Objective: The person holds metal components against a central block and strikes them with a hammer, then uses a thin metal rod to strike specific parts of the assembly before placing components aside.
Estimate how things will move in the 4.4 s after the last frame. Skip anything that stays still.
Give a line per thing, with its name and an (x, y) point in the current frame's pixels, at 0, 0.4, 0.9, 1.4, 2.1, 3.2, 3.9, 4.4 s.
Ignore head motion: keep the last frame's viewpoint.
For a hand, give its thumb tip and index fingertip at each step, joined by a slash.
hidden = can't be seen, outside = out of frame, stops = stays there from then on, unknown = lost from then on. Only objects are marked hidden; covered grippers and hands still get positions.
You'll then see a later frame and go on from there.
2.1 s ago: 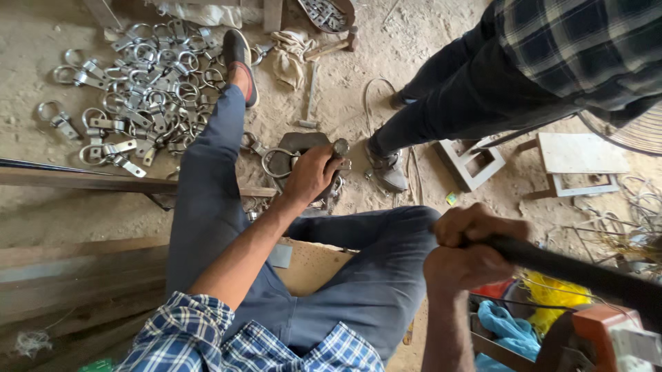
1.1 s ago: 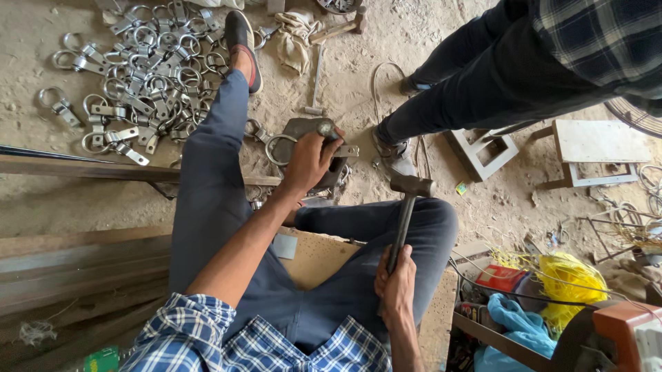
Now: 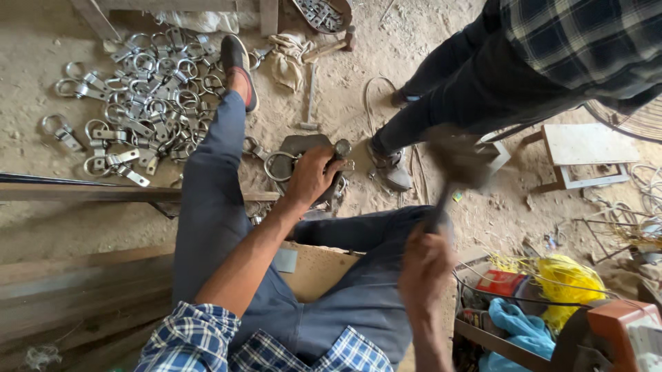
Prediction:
steel-handled hammer: (437, 215) (379, 201) (411, 250) (413, 246) (390, 229) (390, 247) (392, 235) (395, 238)
metal punch rod: (337, 155) (334, 157) (319, 144) (324, 148) (336, 150) (340, 148) (328, 150) (322, 142)
left hand: (344, 159)/(333, 158) (341, 161)/(333, 159) (331, 148)/(331, 141) (336, 154)/(335, 146) (342, 156)/(336, 152) (343, 158)/(335, 154) (337, 150)/(336, 143) (335, 151)/(329, 148)
right hand: (423, 232)/(409, 242) (383, 215)/(376, 229) (420, 253)/(398, 267) (422, 248)/(401, 262) (389, 240)/(380, 260) (392, 253)/(380, 263) (393, 246)/(382, 257) (396, 247)/(384, 258)

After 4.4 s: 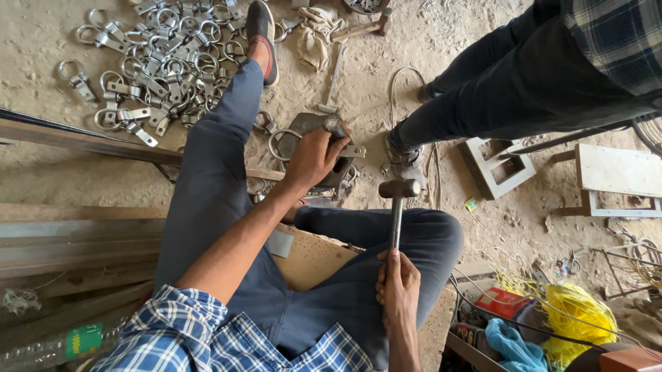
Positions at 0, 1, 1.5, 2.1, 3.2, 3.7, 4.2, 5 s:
steel-handled hammer: (395, 242) (393, 237) (393, 239) (394, 240) (395, 239) (391, 239) (392, 244) (586, 265)
metal punch rod: (334, 129) (342, 151) (341, 155) (335, 146) (328, 142) (337, 142) (349, 144) (347, 146)
left hand: (346, 141)/(341, 137) (351, 159)/(346, 155) (349, 156)/(351, 147) (346, 155)/(345, 150) (346, 148)/(344, 140) (351, 147)/(346, 144) (356, 154)/(350, 147) (353, 153)/(348, 146)
right hand: (395, 251)/(380, 260) (393, 248)/(377, 259) (393, 249)/(379, 258) (395, 249)/(380, 258) (397, 247)/(379, 256) (392, 248)/(376, 258) (392, 250)/(376, 260) (482, 252)/(479, 240)

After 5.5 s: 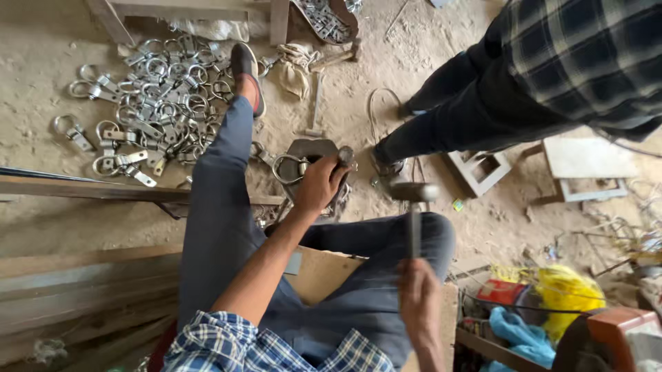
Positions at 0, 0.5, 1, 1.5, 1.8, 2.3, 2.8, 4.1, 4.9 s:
steel-handled hammer: (414, 242) (465, 250) (451, 248) (447, 247) (428, 241) (412, 193) (422, 269) (425, 260) (427, 259)
metal punch rod: (341, 161) (331, 157) (332, 155) (336, 153) (342, 156) (346, 162) (327, 152) (339, 163) (329, 155)
left hand: (347, 168)/(342, 162) (339, 161)/(341, 152) (343, 160)/(340, 153) (345, 160)/(343, 153) (350, 162)/(340, 163) (350, 168)/(347, 163) (338, 157)/(337, 152) (351, 171)/(349, 163) (344, 162)/(340, 155)
right hand: (414, 260)/(401, 269) (468, 261)/(445, 261) (457, 256)/(433, 257) (454, 255)/(431, 259) (422, 255)/(413, 261) (397, 224)/(394, 218) (426, 280)/(407, 290) (432, 266)/(410, 274) (434, 266)/(412, 274)

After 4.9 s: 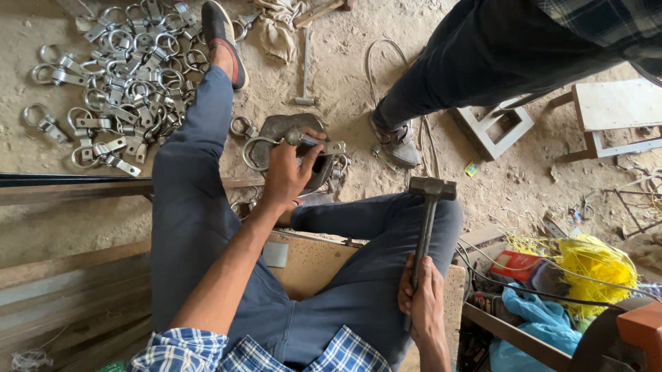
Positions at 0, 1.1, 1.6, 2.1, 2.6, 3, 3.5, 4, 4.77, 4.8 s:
steel-handled hammer: (422, 248) (422, 248) (421, 249) (420, 246) (417, 249) (401, 240) (535, 211) (400, 231) (415, 232) (416, 232)
metal punch rod: (303, 139) (311, 142) (308, 138) (312, 139) (316, 139) (319, 146) (324, 140) (318, 138) (312, 133) (312, 133)
right hand: (430, 256)/(406, 265) (429, 257)/(404, 265) (428, 258)/(404, 266) (427, 256)/(404, 265) (422, 258)/(400, 267) (401, 255)/(390, 267) (458, 242)/(446, 233) (398, 247)/(398, 256) (419, 245)/(401, 256) (420, 244)/(402, 255)

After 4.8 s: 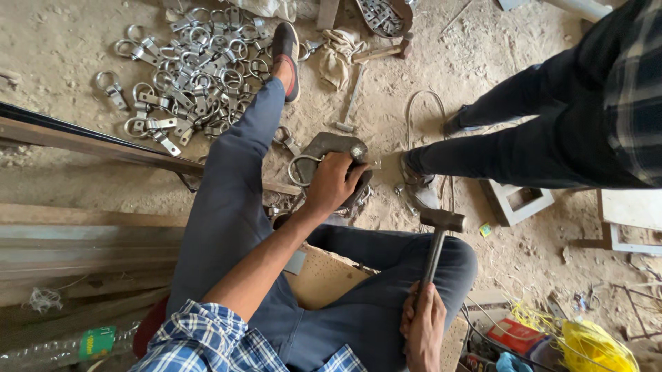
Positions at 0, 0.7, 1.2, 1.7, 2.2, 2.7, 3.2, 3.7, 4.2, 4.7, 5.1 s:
steel-handled hammer: (429, 273) (427, 275) (429, 275) (427, 273) (429, 272) (432, 229) (388, 186) (389, 189) (394, 189) (400, 186) (412, 186)
metal punch rod: (356, 157) (350, 154) (354, 157) (353, 162) (352, 147) (253, 153) (270, 167) (275, 157) (265, 150) (294, 152) (330, 158)
steel ring and bracket assembly: (317, 168) (315, 170) (316, 170) (316, 162) (325, 166) (325, 166) (325, 166) (325, 166) (325, 166) (327, 165) (335, 164)
left hand: (366, 167)/(355, 166) (362, 163)/(361, 156) (365, 166)/(363, 161) (368, 172)/(366, 164) (363, 157)/(360, 152) (272, 154)/(276, 148) (264, 153)/(282, 150) (278, 160)/(284, 153) (271, 152)/(272, 145) (309, 160)/(312, 153) (348, 165)/(348, 159)
right hand: (432, 285)/(410, 291) (437, 285)/(410, 289) (439, 285)/(411, 290) (436, 285)/(409, 289) (436, 283)/(411, 288) (407, 236)/(411, 238) (368, 207)/(372, 190) (367, 216)/(376, 199) (368, 200)/(378, 201) (386, 190)/(387, 200) (398, 185)/(396, 200)

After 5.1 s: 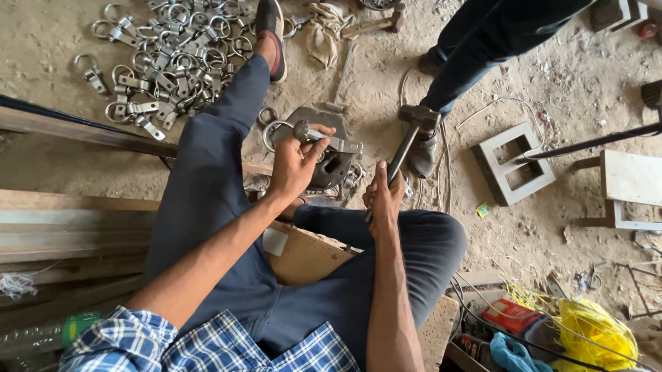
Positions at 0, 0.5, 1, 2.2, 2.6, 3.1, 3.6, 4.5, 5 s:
steel-handled hammer: (397, 162) (404, 167) (394, 170) (572, 258) (403, 246) (415, 264) (422, 260) (394, 239) (378, 208)
metal punch rod: (309, 133) (316, 134) (352, 145) (346, 141) (344, 141) (329, 128) (314, 133) (339, 140) (340, 138)
steel ring and bracket assembly: (318, 142) (317, 142) (301, 141) (301, 141) (301, 141) (294, 140) stops
left hand: (328, 140)/(328, 134) (334, 141)/(334, 141) (358, 152)/(355, 137) (353, 148)/(353, 136) (352, 147)/(350, 135) (339, 137)/(340, 131) (329, 138)/(331, 134) (350, 147)/(345, 143) (347, 146)/(339, 142)
right hand: (382, 161)/(381, 177) (389, 164)/(388, 180) (381, 169)/(382, 185) (447, 240)/(434, 227) (392, 262)/(384, 269) (423, 274)/(396, 273) (429, 271)/(401, 271) (389, 258)/(379, 264) (364, 232)/(384, 220)

